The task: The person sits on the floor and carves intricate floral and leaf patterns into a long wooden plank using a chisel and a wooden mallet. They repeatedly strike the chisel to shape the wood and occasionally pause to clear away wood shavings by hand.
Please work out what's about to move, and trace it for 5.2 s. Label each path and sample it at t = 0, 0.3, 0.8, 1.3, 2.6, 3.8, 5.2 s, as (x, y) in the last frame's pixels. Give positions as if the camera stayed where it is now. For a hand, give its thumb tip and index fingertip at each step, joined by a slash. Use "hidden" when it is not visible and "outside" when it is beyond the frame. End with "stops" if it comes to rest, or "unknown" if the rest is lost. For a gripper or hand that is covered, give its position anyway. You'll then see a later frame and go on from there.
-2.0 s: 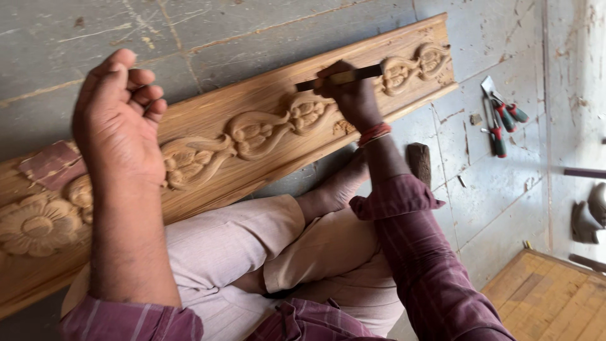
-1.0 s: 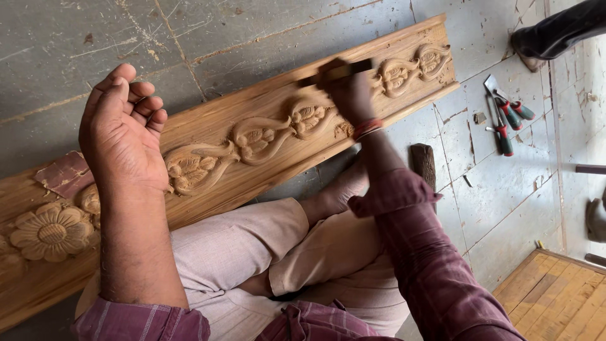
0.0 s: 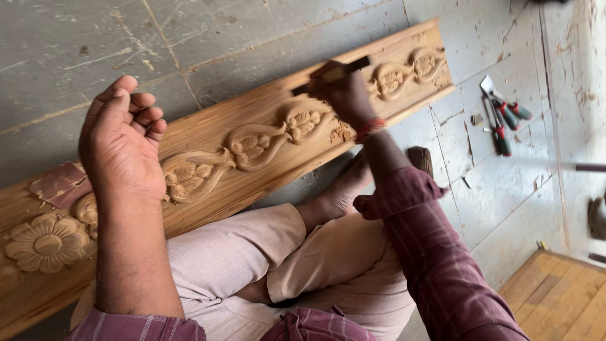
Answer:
flat dark steel chisel: (331, 77) (366, 61) (363, 71) (352, 79) (358, 86) (456, 96) hidden
long carved wooden plank: (235, 152) (235, 152) (235, 152) (235, 152) (235, 152) (258, 131) (61, 206)
left hand: (117, 93)/(126, 83) (112, 94)/(121, 82) (111, 94)/(120, 81) (114, 91)/(123, 78) (114, 87)/(125, 74) (310, 168)/(309, 159) (243, 153)/(228, 148)
right hand: (311, 80)/(311, 77) (347, 62)/(349, 60) (340, 70)/(342, 70) (332, 78)/(334, 75) (337, 86)/(339, 84) (459, 84)/(469, 90) (393, 33)/(399, 32)

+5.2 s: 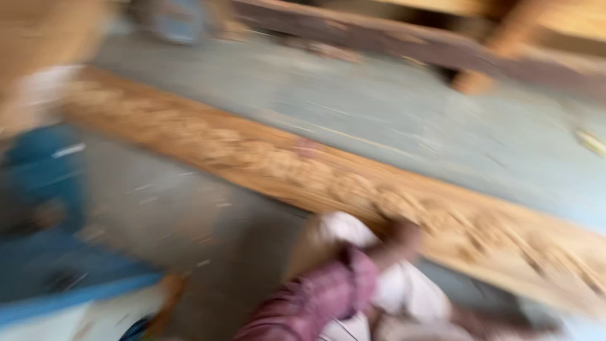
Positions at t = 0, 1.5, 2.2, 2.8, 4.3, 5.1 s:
flat dark steel chisel: hidden outside (447, 253) (461, 248) (536, 275) (482, 248)
long carved wooden plank: (308, 180) (415, 216) stops
left hand: (406, 230)/(398, 220) (481, 309)/(487, 306) (438, 267)/(443, 244) (446, 299)/(453, 266) (537, 328)/(538, 287) (493, 295)/(495, 255)
right hand: (599, 244)/outside outside/(599, 278) (451, 243)/(451, 248) (464, 244)/(456, 252) (522, 270)/(522, 266) (473, 251)/(471, 247)

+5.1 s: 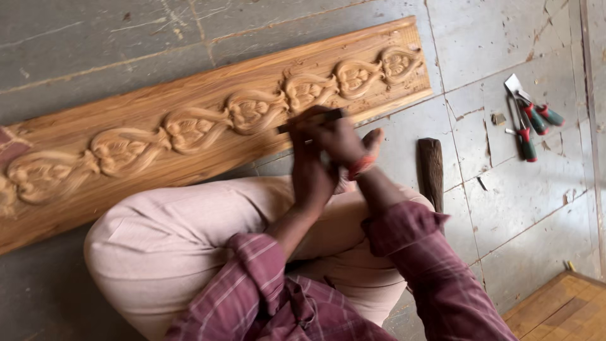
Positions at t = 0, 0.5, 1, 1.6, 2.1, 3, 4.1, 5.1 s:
flat dark steel chisel: (311, 121) (358, 104) (399, 105) (423, 95) (413, 97) (413, 88) (420, 87) (389, 101)
left hand: (341, 156)/(322, 122) (369, 147)/(355, 104) (411, 158)/(400, 110) (429, 139)/(424, 97) (425, 143)/(421, 105) (419, 134)/(415, 103) (432, 136)/(421, 85) (408, 147)/(403, 110)
right hand: (305, 130)/(302, 126) (346, 107)/(345, 103) (388, 107)/(386, 104) (412, 93)/(408, 93) (401, 109)/(391, 96) (403, 92)/(399, 90) (410, 88)/(407, 86) (381, 108)/(375, 102)

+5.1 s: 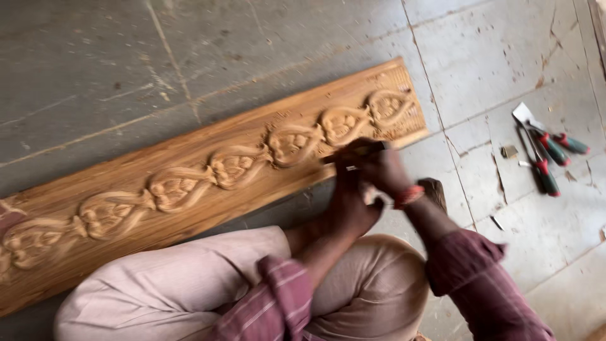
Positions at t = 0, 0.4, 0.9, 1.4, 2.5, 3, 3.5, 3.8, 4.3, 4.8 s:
flat dark steel chisel: (354, 152) (392, 153) hidden hidden hidden (409, 281) (517, 292) (520, 279) (423, 176) (288, 185)
long carved wooden plank: (218, 175) (218, 175) (35, 306) hidden hidden hidden (293, 293) (131, 212) stops
left hand: (381, 198)/(369, 160) (334, 216)/(326, 187) (179, 142)/(148, 107) (315, 188)/(320, 165) (364, 212)/(355, 171) (376, 217)/(370, 177) (353, 203)/(346, 181) (318, 130)/(309, 119) (338, 268)/(340, 255) (318, 222)/(278, 185)
right hand: (346, 160)/(339, 155) (386, 147)/(381, 142) (241, 216)/(241, 209) (337, 249)/(340, 245) (360, 266)/(368, 256) (406, 284)/(405, 269) (556, 311)/(545, 283) (583, 279)/(553, 251) (441, 155)/(429, 144) (292, 174)/(295, 171)

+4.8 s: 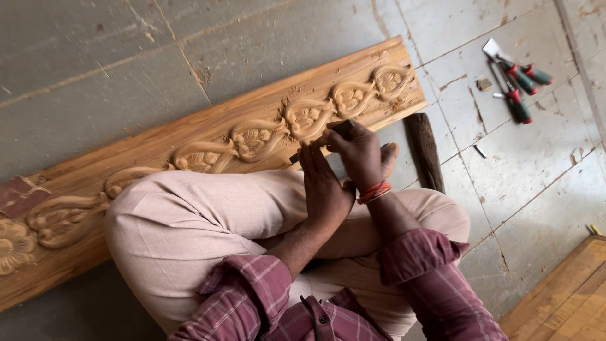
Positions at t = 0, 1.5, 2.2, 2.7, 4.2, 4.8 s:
flat dark steel chisel: (320, 144) (317, 141) (331, 143) (334, 140) (360, 119) (350, 125)
left hand: (349, 180)/(311, 144) (338, 163)/(303, 134) (349, 170)/(314, 135) (348, 175)/(314, 134) (374, 148)/(335, 116) (368, 152)/(335, 124)
right hand: (326, 132)/(326, 130) (315, 139)/(312, 132) (326, 138)/(323, 135) (328, 135)/(325, 133) (351, 118)/(349, 116) (343, 125)/(341, 121)

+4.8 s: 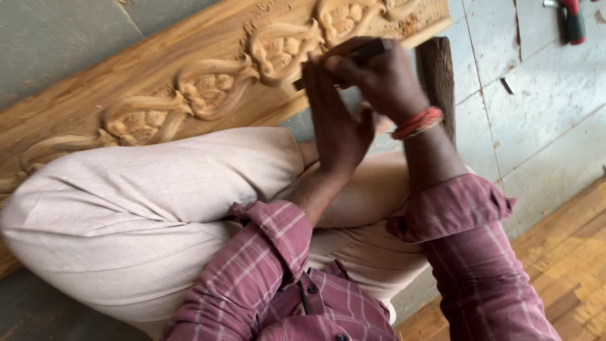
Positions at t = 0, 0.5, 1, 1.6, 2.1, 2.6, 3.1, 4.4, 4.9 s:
flat dark steel chisel: (343, 65) (344, 63) (368, 59) (373, 57) (399, 47) (397, 48) (393, 46) (451, 51) (438, 58)
left hand: (366, 104)/(321, 65) (363, 104)/(319, 61) (384, 105)/(340, 54) (385, 101)/(349, 53) (409, 86)/(388, 34) (407, 87)/(380, 34) (405, 92)/(378, 34) (259, 65)/(261, 48) (244, 75)/(243, 57)
right hand: (333, 66)/(331, 59) (331, 64)/(329, 58) (357, 55)/(354, 51) (361, 58)/(356, 52) (392, 45)/(388, 40) (382, 40)/(379, 35) (395, 34)/(391, 31) (451, 44)/(443, 41) (435, 55)/(430, 51)

